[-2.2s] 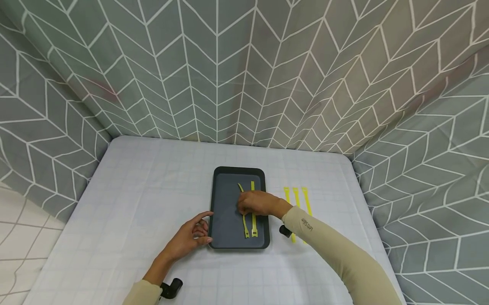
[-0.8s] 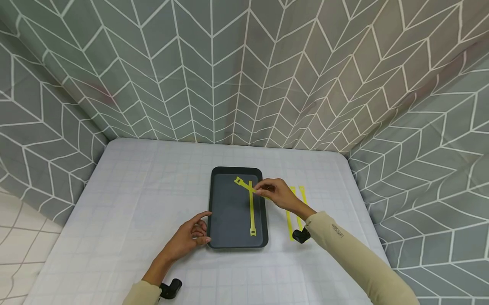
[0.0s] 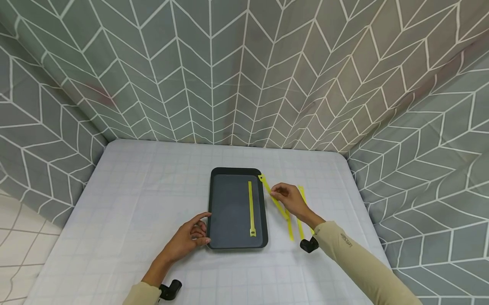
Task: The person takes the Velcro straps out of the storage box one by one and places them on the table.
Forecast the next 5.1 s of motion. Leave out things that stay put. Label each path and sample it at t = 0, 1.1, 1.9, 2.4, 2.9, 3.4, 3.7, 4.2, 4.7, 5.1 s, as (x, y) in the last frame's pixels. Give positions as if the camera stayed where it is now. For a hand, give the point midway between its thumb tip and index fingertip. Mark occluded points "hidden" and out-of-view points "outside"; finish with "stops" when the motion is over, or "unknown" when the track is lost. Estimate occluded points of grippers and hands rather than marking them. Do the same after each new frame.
yellow Velcro strap: (274, 197) (278, 209) (279, 213) stops
right hand: (269, 194) (279, 205) (278, 208) (279, 209) (278, 208) (274, 203) (272, 200) (263, 194) (251, 205) (247, 210)

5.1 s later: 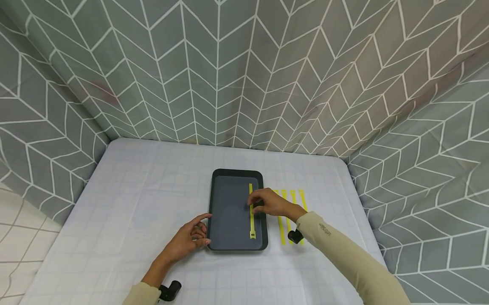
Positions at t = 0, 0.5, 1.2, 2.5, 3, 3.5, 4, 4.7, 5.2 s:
yellow Velcro strap: (251, 210) (252, 210) (252, 210) (243, 210) (252, 197) (267, 197) (271, 208) (272, 214) (272, 215)
right hand: (248, 211) (248, 217) (249, 222) (240, 214) (247, 194) (265, 189) (271, 201) (271, 208) (271, 208)

